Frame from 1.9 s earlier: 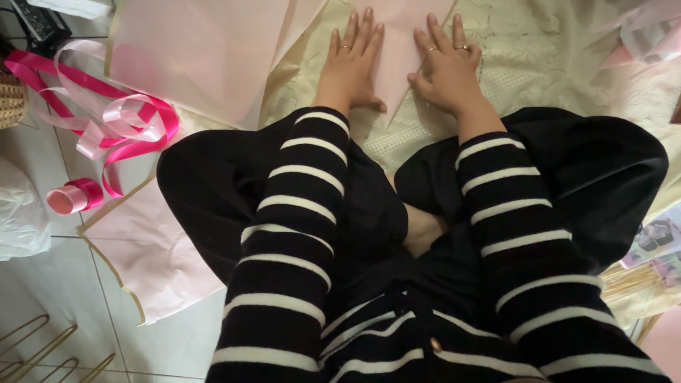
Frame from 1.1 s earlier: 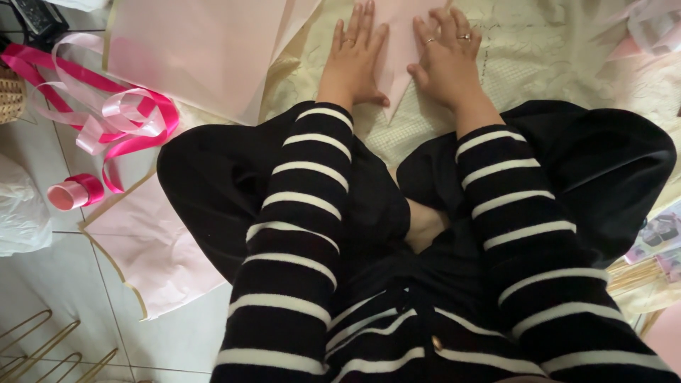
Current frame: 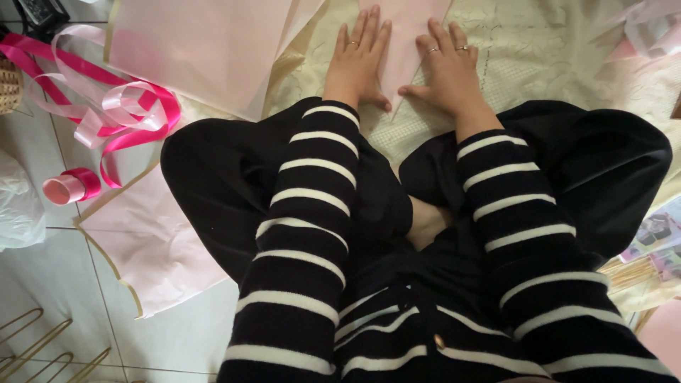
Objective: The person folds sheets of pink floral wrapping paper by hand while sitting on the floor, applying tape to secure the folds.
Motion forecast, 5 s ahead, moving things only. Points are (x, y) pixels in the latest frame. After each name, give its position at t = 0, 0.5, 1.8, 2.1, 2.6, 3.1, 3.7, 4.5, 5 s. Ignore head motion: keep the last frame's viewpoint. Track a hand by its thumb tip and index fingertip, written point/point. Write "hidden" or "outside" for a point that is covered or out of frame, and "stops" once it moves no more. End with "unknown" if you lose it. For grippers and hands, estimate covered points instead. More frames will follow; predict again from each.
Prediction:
pink gold-edged wrapping paper sheet: (408, 19) (402, 1) outside outside outside outside outside outside outside
left hand: (389, 109)/(389, 19) (391, 109)/(386, 19) (401, 103)/(384, 13) (409, 81)/(382, 12) (420, 36)/(409, 3) (421, 42)/outside (381, 10)/outside (406, 47)/(390, 1) (397, 65)/(387, 7)
right hand: (401, 92)/(419, 40) (403, 91)/(418, 40) (406, 103)/(421, 32) (411, 102)/(421, 30) (402, 84)/(420, 23) (414, 47)/outside (404, 73)/outside (432, 75)/outside (431, 68)/(440, 4)

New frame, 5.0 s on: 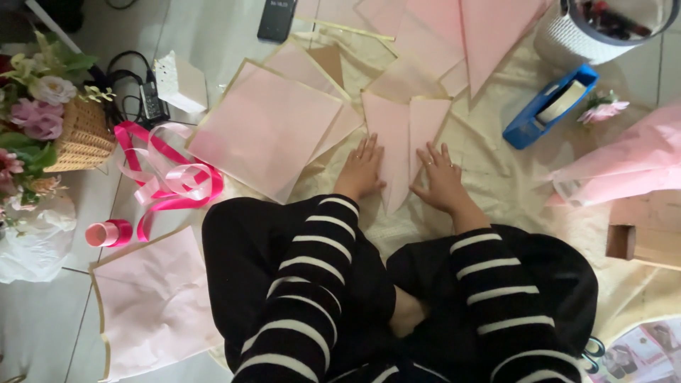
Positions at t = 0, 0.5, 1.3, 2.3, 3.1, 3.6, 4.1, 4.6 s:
left hand: (385, 184)/(381, 147) (386, 191)/(379, 154) (384, 200)/(380, 147) stops
right hand: (409, 189)/(416, 150) (402, 195)/(411, 155) (405, 183)/(405, 149) (399, 181)/(405, 153) (400, 184)/(403, 151) (401, 187)/(406, 154) (398, 191)/(404, 152) (393, 189)/(404, 150)

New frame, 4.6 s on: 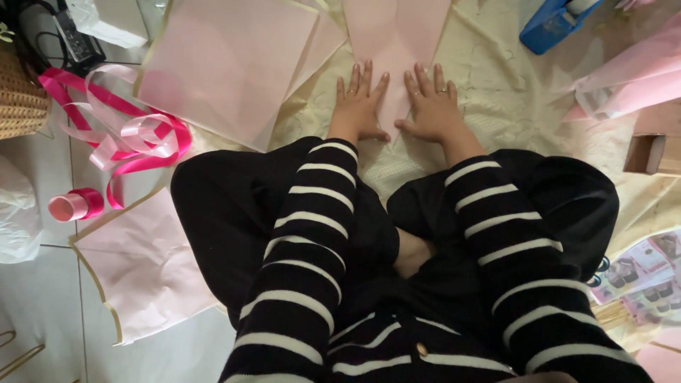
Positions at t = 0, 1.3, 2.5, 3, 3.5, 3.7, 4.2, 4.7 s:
left hand: (388, 141)/(387, 72) (389, 146)/(393, 75) (397, 135)/(393, 70) (392, 141)/(387, 73) (394, 138)/(391, 75) (393, 127)/(390, 72) (391, 117)/(389, 60) (394, 136)/(391, 55)
right hand: (394, 124)/(406, 71) (390, 131)/(399, 77) (393, 116)/(402, 75) (248, 327)/(218, 371) (391, 123)/(394, 91) (392, 119)/(391, 91) (393, 111)/(392, 88) (402, 83)/(395, 53)

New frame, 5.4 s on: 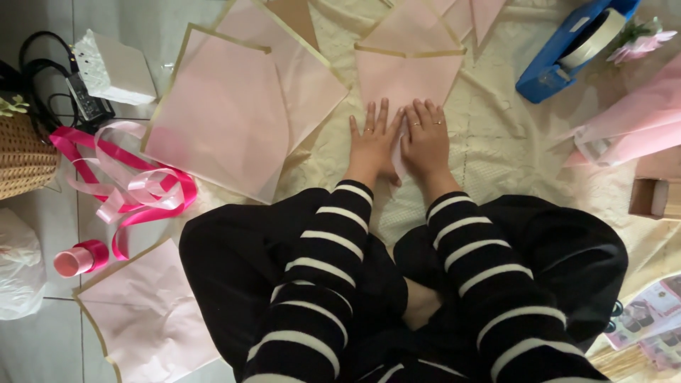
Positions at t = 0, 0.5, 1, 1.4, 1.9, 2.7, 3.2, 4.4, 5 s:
pink gold-edged wrapping paper sheet: (406, 83) (407, 83) (407, 78) (407, 78) (406, 81) (409, 80) (410, 92) (401, 115) (402, 116)
left hand: (399, 184)/(401, 109) (397, 179)/(407, 110) (395, 173)/(407, 107) (397, 180)/(404, 106) (397, 180)/(405, 110) (398, 181)/(407, 107) (399, 182)/(406, 107) (402, 180)/(397, 122) (392, 182)/(396, 122)
right hand: (408, 131)/(406, 107) (410, 125)/(414, 101) (409, 122)/(418, 97) (410, 122)/(419, 96) (407, 124)/(416, 98) (409, 125)/(416, 99) (410, 155)/(410, 137) (403, 171)/(407, 137) (401, 170)/(407, 135)

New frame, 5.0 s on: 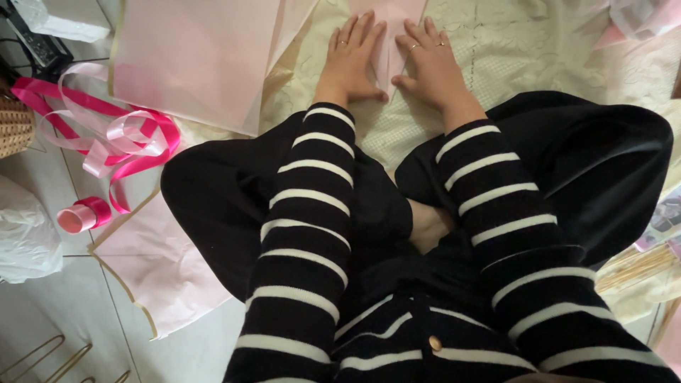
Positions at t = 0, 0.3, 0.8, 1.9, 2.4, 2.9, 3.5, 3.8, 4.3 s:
pink gold-edged wrapping paper sheet: (388, 13) (389, 15) (391, 24) (394, 15) (393, 10) (388, 4) outside outside outside
left hand: (385, 98)/(383, 22) (384, 99)/(383, 22) (386, 102)/(382, 19) (390, 100)/(383, 18) (389, 102)/(385, 15) (389, 104)/(389, 19) (384, 104)/(393, 19) (386, 103)/(382, 13) (385, 103)/(367, 4)
right hand: (393, 81)/(396, 37) (392, 80)/(396, 36) (390, 92)/(394, 37) (391, 95)/(394, 36) (391, 94)/(395, 36) (389, 95)/(394, 33) (400, 25)/outside (391, 24)/outside (389, 26)/outside

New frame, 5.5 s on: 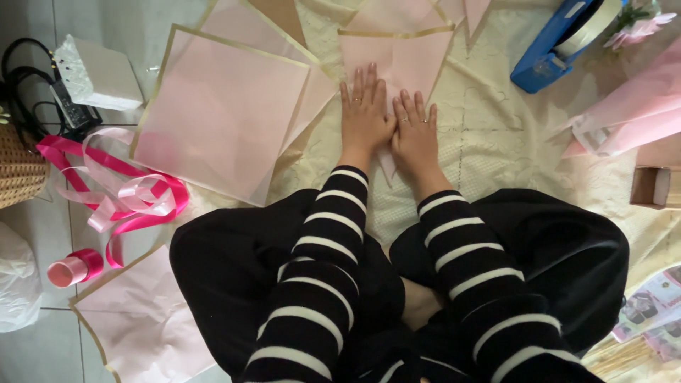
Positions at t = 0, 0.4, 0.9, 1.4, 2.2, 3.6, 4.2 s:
pink gold-edged wrapping paper sheet: (395, 67) (395, 66) (394, 71) (391, 68) (394, 76) (397, 94) (392, 112)
left hand: (391, 114)/(382, 80) (395, 111)/(401, 77) (401, 109)/(401, 77) (398, 110)/(401, 77) (399, 108)/(403, 75) (401, 155)/(356, 117) (367, 174)/(350, 158)
right hand: (393, 123)/(393, 98) (392, 124)/(395, 94) (388, 143)/(397, 111) (388, 196)/(385, 170) (381, 214)/(379, 192) (399, 185)/(413, 169) (416, 175)/(428, 167)

